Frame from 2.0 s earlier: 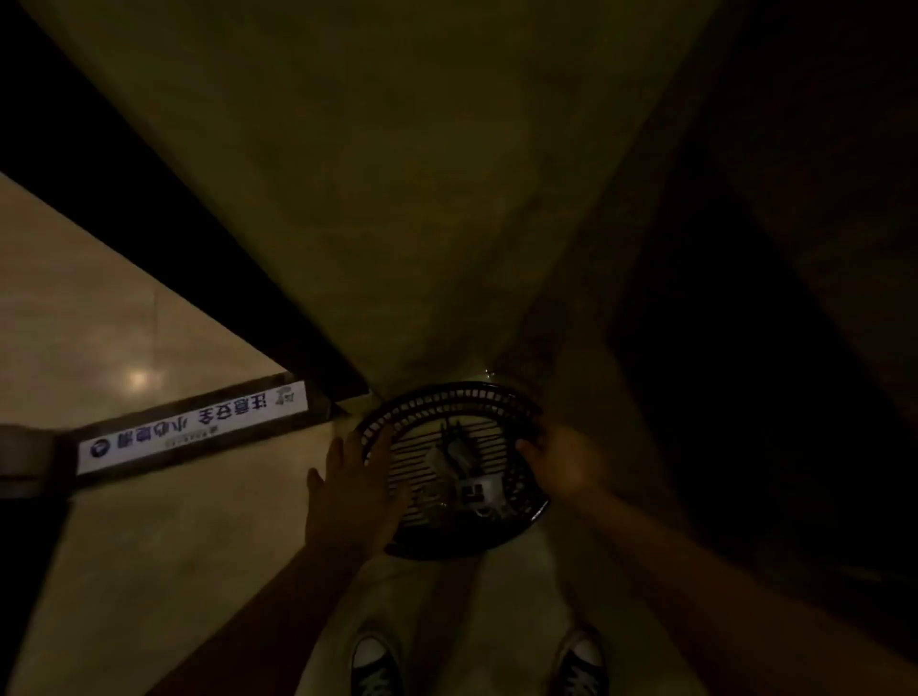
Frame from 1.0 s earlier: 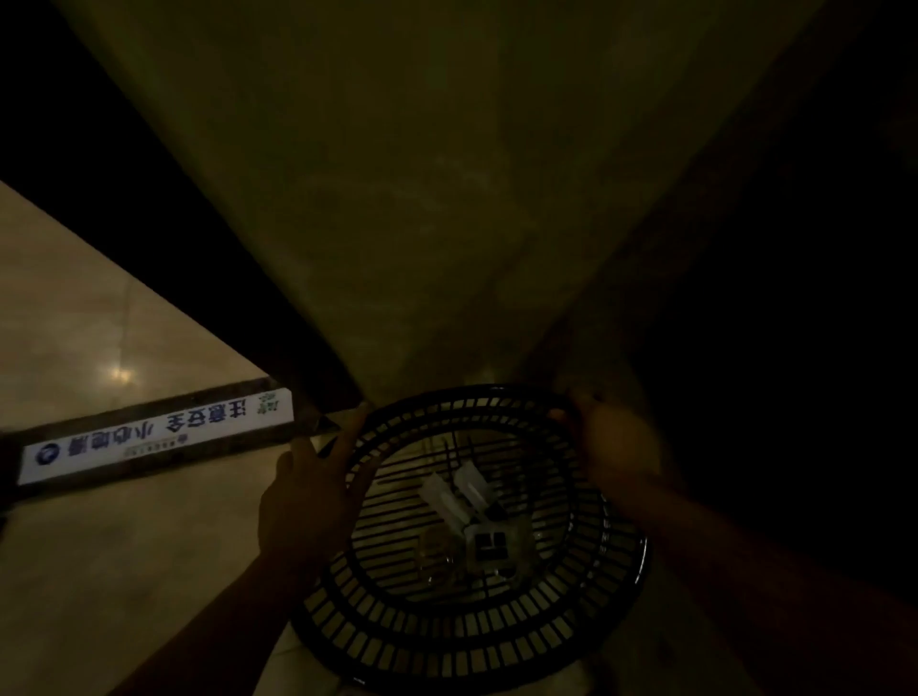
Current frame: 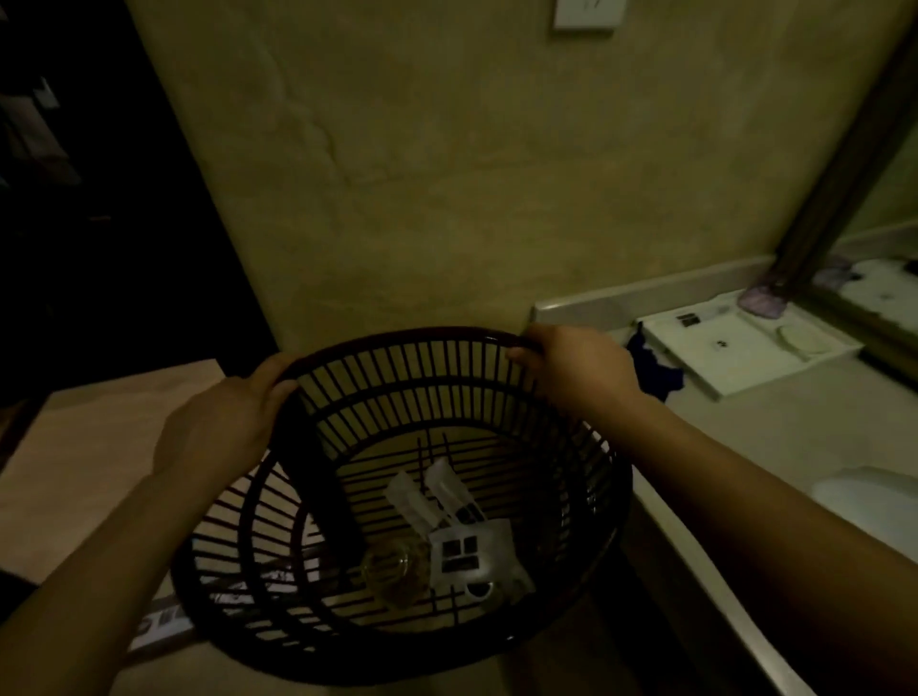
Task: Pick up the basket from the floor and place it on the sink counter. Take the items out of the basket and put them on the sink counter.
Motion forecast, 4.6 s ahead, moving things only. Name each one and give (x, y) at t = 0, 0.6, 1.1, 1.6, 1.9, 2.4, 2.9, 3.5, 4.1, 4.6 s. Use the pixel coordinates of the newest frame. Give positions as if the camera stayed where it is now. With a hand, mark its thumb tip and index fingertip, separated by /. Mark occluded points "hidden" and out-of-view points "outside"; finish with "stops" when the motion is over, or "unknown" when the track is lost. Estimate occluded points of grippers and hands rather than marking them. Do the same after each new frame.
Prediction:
dark red plastic basket: (409, 509) (593, 416) (620, 345) (624, 338) (619, 331) (614, 330) (619, 327) (611, 330) (615, 317) (619, 314)
yellow glass cup: (396, 571) (396, 571) (396, 571) (396, 571) (396, 571) (580, 418) (628, 329) (865, 182) (817, 307) (816, 316)
left hand: (289, 379)/(291, 350) (469, 271)/(459, 259) (529, 232)/(523, 224) (553, 242)/(528, 232) (619, 244)/(601, 210) (622, 237)/(610, 212) (624, 237)/(615, 204) (625, 240)/(613, 205) (622, 245)/(608, 210) (620, 246)/(604, 214)
right hand: (508, 346)/(524, 353) (695, 257)/(697, 259) (721, 230)/(724, 235) (715, 238)/(721, 231) (682, 268)/(673, 247) (607, 416)/(553, 391) (648, 337)/(606, 296) (841, 219)/(863, 191) (805, 315)/(817, 288) (812, 319)/(819, 305)

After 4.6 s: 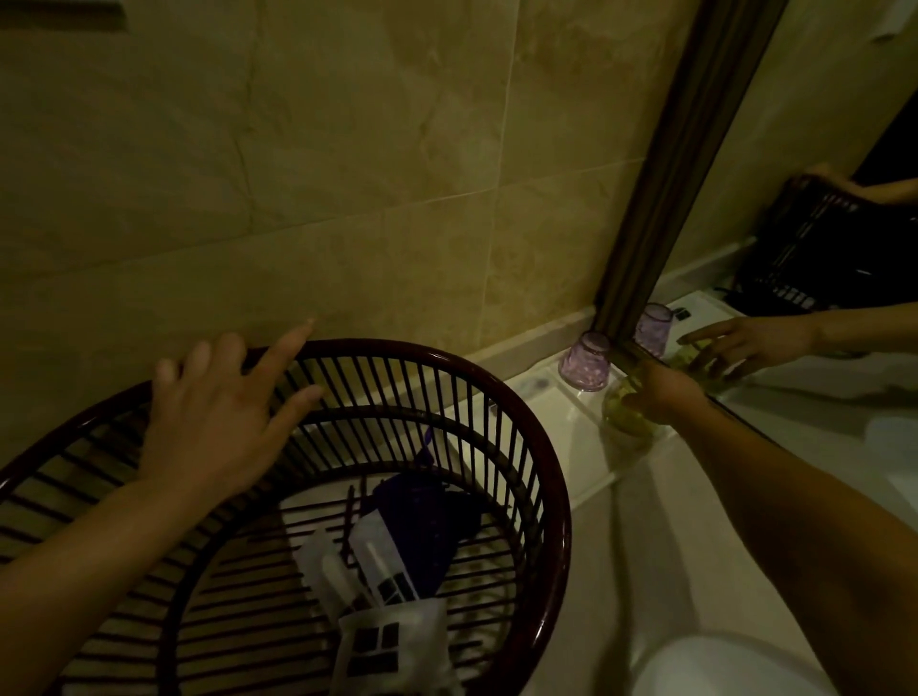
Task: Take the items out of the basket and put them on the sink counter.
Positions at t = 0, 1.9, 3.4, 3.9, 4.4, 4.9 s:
dark red plastic basket: (287, 534) (305, 559) (266, 561) (280, 567) (307, 559) (293, 568)
square white sachet: (387, 649) (368, 610) (559, 394) hidden hidden hidden
long white toothbrush packet: (383, 565) (383, 565) (383, 565) (383, 565) (388, 579) (365, 409)
right hand: (631, 399)/(639, 376) (358, 616)/(359, 578) (545, 392)/(555, 382) unknown

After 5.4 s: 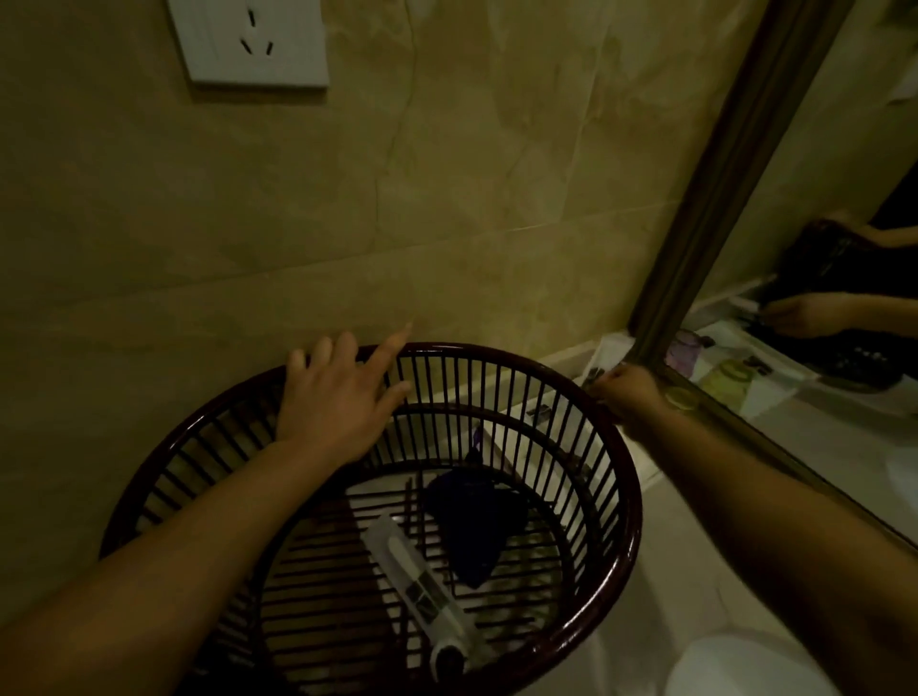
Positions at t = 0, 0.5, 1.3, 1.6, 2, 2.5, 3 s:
dark red plastic basket: (376, 528) (379, 524) (399, 527) (404, 526) (408, 528) (380, 537) (373, 530)
long white toothbrush packet: (598, 373) (561, 412) hidden hidden hidden hidden hidden
long white comb packet: (423, 596) (423, 596) (423, 596) (431, 597) (432, 542) (543, 339) (582, 381)
right hand: (588, 397)/(595, 393) (576, 414)/(579, 414) (398, 521)/(421, 517) (412, 593)/(449, 566) (419, 550)/(434, 535) (555, 348)/(544, 313) (577, 384)/(571, 380)

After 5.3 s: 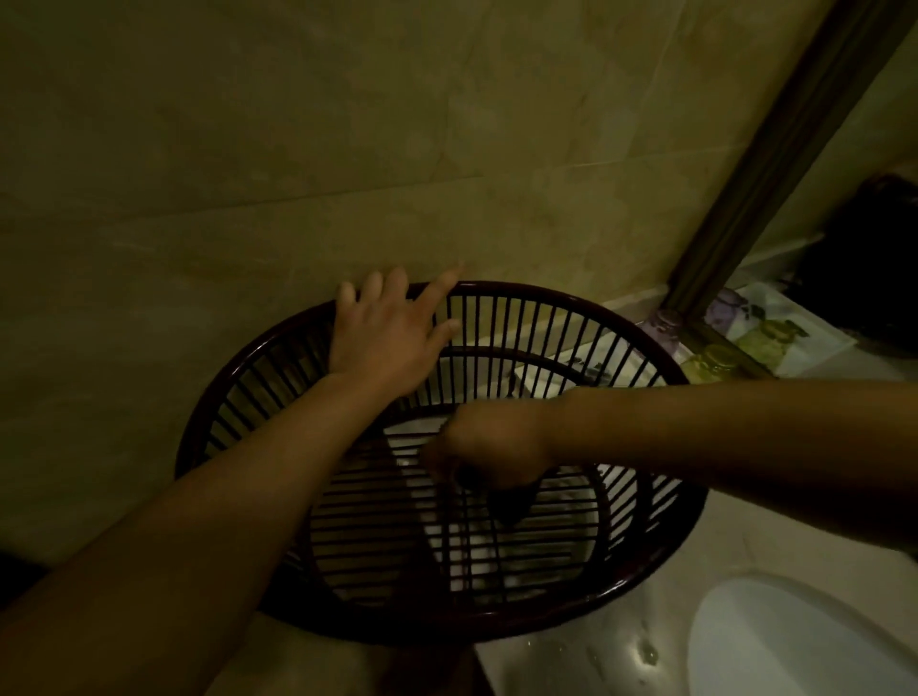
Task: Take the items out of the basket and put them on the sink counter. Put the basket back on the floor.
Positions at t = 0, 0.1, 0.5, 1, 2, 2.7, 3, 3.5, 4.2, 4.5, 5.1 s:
dark red plastic basket: (442, 464) (440, 466) (426, 460) (437, 445) (435, 478) outside outside outside outside outside outside
small round wrapped soap: (462, 474) (485, 422) (689, 298) (649, 411) stops
left hand: (454, 313)/(449, 257) (454, 313)/(449, 257) (455, 315)/(449, 260) (456, 317)/(446, 260) (426, 313)/(412, 267) (17, 580)/outside outside outside outside outside outside
right hand: (464, 485)/(444, 478) (490, 445)/(464, 418) (678, 329)/(674, 279) (640, 416)/(647, 403) (584, 338)/(578, 326) (329, 460)/(335, 444) (277, 570)/(291, 548) (313, 652)/(319, 629) (336, 657)/(340, 648) (337, 662)/(345, 648) (292, 676)/(315, 640)

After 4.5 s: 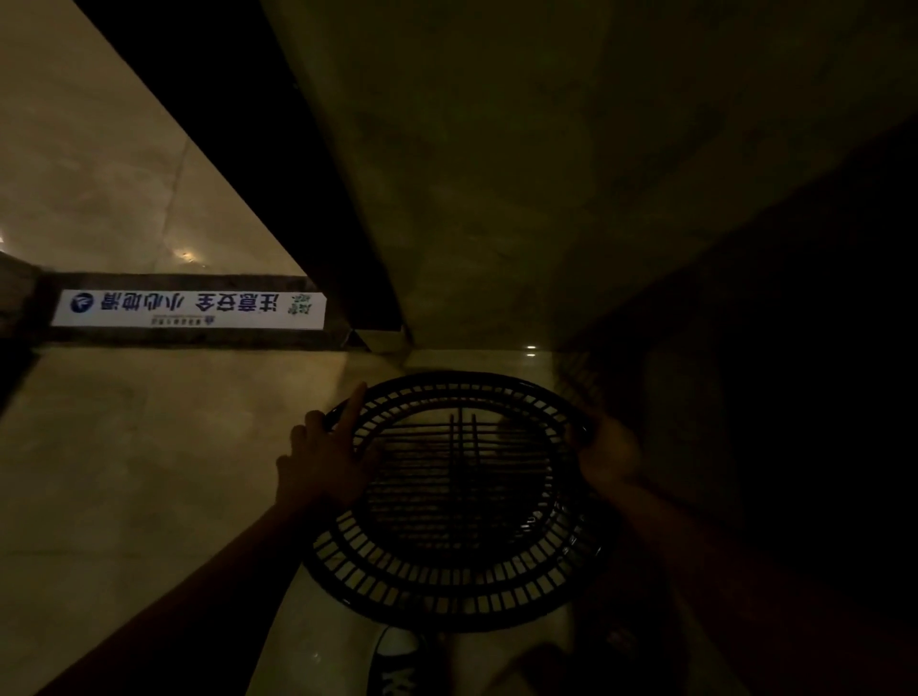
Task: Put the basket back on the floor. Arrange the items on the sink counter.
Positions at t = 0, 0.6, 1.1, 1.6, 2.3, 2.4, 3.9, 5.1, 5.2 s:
dark red plastic basket: (453, 499) (475, 512) (475, 512) hidden hidden hidden hidden hidden hidden
left hand: (384, 436)/(356, 380) (401, 474)/(363, 353) unknown
right hand: (562, 435)/(571, 421) (648, 451)/(678, 395) unknown

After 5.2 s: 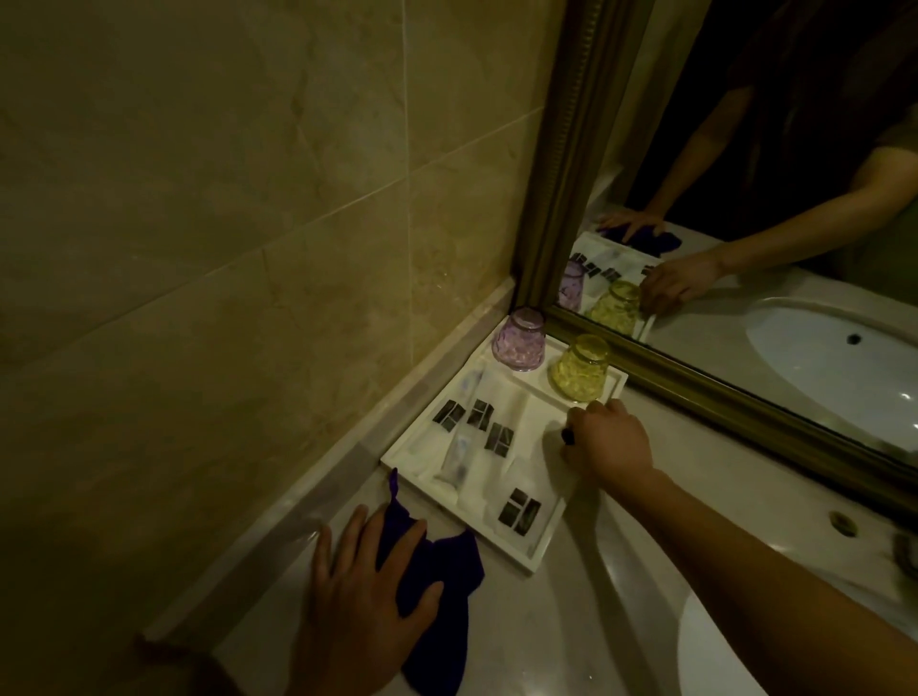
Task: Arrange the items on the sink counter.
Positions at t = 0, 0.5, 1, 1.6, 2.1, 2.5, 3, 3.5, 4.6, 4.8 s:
long white toothbrush packet: (478, 418) (478, 418) (478, 418) (475, 421) (471, 429) (473, 430) (475, 431) (471, 436) (500, 400) (478, 429)
right hand: (564, 440)/(571, 425) (509, 513)/(498, 485) (565, 434)/(560, 426) (487, 447)/(477, 427) (462, 471)/(449, 443) (454, 451)/(479, 423) (455, 473)/(460, 443) (467, 455)/(447, 434) (506, 372)/(516, 382) (488, 405)/(495, 418)

